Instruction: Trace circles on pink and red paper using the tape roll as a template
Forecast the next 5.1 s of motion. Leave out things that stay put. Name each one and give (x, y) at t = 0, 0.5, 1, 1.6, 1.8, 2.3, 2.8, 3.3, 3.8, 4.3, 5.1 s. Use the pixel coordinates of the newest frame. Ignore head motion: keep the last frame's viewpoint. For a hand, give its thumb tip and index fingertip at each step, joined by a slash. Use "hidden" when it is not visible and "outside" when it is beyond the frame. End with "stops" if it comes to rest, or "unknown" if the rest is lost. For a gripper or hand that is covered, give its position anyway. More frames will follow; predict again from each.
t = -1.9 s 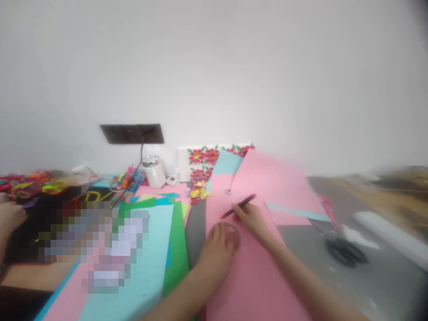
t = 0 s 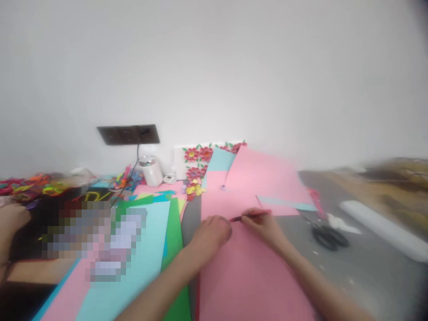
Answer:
red and black pen: (249, 216) (257, 254) (248, 268) (259, 249) (252, 268) (231, 269) (239, 270) (255, 202) (195, 216) (193, 211) (256, 200)
right hand: (244, 219)/(243, 221) (248, 250)/(246, 249) (238, 262)/(233, 261) (248, 248)/(246, 246) (243, 264)/(238, 262) (227, 266)/(215, 260) (235, 269)/(224, 267) (242, 204)/(241, 202) (198, 218)/(200, 218) (196, 215)/(195, 212) (251, 198)/(252, 204)

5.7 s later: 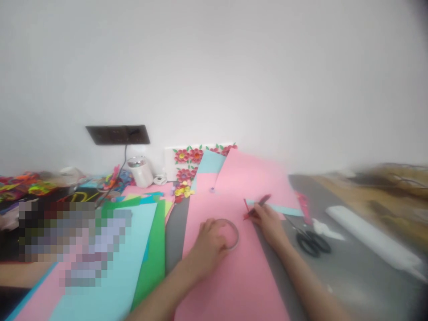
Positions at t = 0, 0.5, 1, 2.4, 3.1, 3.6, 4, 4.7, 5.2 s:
thin clear tape roll: (225, 235) (237, 232) stops
red and black pen: (257, 207) (260, 207) (258, 205) (246, 200) (262, 209) (277, 229) (283, 264) (282, 268) (281, 268)
left hand: (226, 250)/(224, 254) (236, 247)/(236, 253) (244, 248)/(242, 245) (243, 245)/(239, 239) (247, 249)/(242, 229) (246, 247)/(241, 232) (245, 246)/(241, 232) (246, 248)/(242, 234) (231, 243)/(240, 236)
right hand: (253, 203)/(252, 210) (254, 203)/(255, 209) (254, 203)/(256, 206) (241, 202)/(247, 206) (256, 210)/(261, 207) (266, 229)/(267, 228) (268, 257)/(266, 251) (268, 260)/(264, 253) (267, 260)/(264, 253)

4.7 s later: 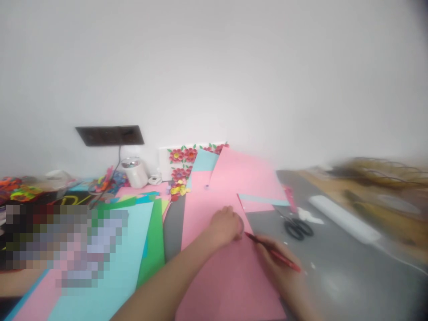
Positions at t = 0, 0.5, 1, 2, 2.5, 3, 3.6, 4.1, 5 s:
red and black pen: (272, 251) (271, 252) (257, 266) (256, 267) (233, 260) (279, 232) (213, 203) (210, 205) (253, 202)
left hand: (241, 238)/(236, 226) (226, 234)/(235, 228) (235, 232)/(236, 221) (238, 235)/(236, 219) (238, 234)/(236, 219) (236, 230)/(236, 222) (242, 234)/(244, 228) (243, 236)/(246, 226) (230, 236)/(235, 236)
right hand: (260, 245)/(257, 240) (259, 246)/(256, 241) (246, 261)/(242, 253) (249, 263)/(239, 255) (238, 257)/(217, 241) (265, 233)/(262, 231) (213, 207)/(214, 208) (211, 208)/(212, 209) (249, 199)/(250, 208)

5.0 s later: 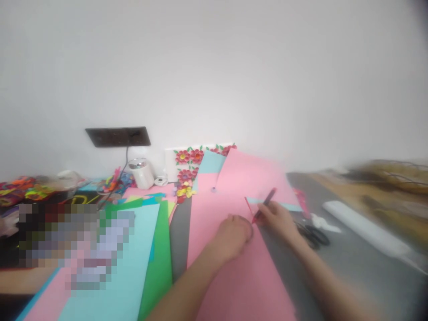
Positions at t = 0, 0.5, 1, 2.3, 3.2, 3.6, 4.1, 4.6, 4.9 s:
thin clear tape roll: (240, 230) (235, 236) (213, 276) (214, 277) (215, 277) (213, 277) (211, 277) stops
red and black pen: (263, 206) (289, 237) (236, 274) (226, 234) (214, 232) (234, 233) (239, 237) (252, 257) (261, 303)
left hand: (239, 242)/(244, 241) (228, 250)/(232, 254) (206, 296)/(205, 297) (218, 302)/(215, 276) (221, 304)/(217, 271) (219, 305)/(216, 271) (216, 301)/(224, 265) (215, 304)/(223, 263) (216, 300)/(222, 265)
right hand: (258, 203)/(259, 212) (272, 229)/(269, 226) (223, 285)/(222, 263) (220, 233)/(219, 243) (207, 231)/(213, 242) (227, 231)/(234, 244) (235, 237)/(239, 233) (244, 257)/(245, 255) (245, 295)/(242, 289)

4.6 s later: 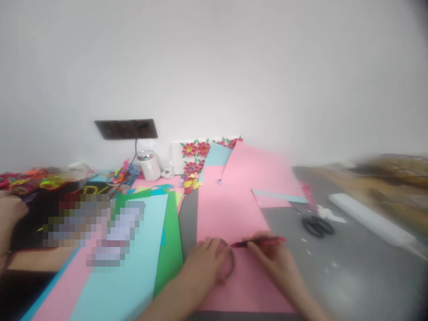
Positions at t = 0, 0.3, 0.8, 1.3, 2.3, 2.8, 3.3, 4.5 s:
red and black pen: (258, 242) (267, 282) (258, 312) outside (240, 318) (275, 308) hidden (295, 281)
left hand: (223, 284)/(230, 249) (223, 280)/(228, 250) (223, 280)/(228, 253) (217, 264)/(230, 254) (217, 264)/(230, 256) (216, 260)/(229, 257) (220, 280)/(229, 257) (217, 262)/(227, 259)
right hand: (251, 241)/(251, 240) (252, 275)/(249, 269) (247, 306)/(245, 308) (244, 312)/(240, 312) (229, 310)/(222, 303) (257, 302)/(251, 297) unknown

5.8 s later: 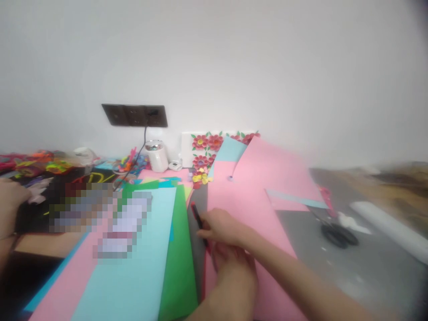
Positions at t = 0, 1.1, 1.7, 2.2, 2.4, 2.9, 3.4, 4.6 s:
thin clear tape roll: hidden (230, 258) (267, 257) (277, 257) (275, 258) (274, 259) stops
red and black pen: (200, 225) (282, 219) (285, 217) (286, 215) (284, 215) (281, 213) (270, 212) (302, 222)
right hand: (201, 234)/(206, 233) (278, 214)/(280, 226) (283, 212)/(284, 224) (284, 211)/(283, 222) (282, 211)/(282, 222) (276, 208)/(275, 216) (264, 210)/(269, 218) (296, 221)/(299, 227)

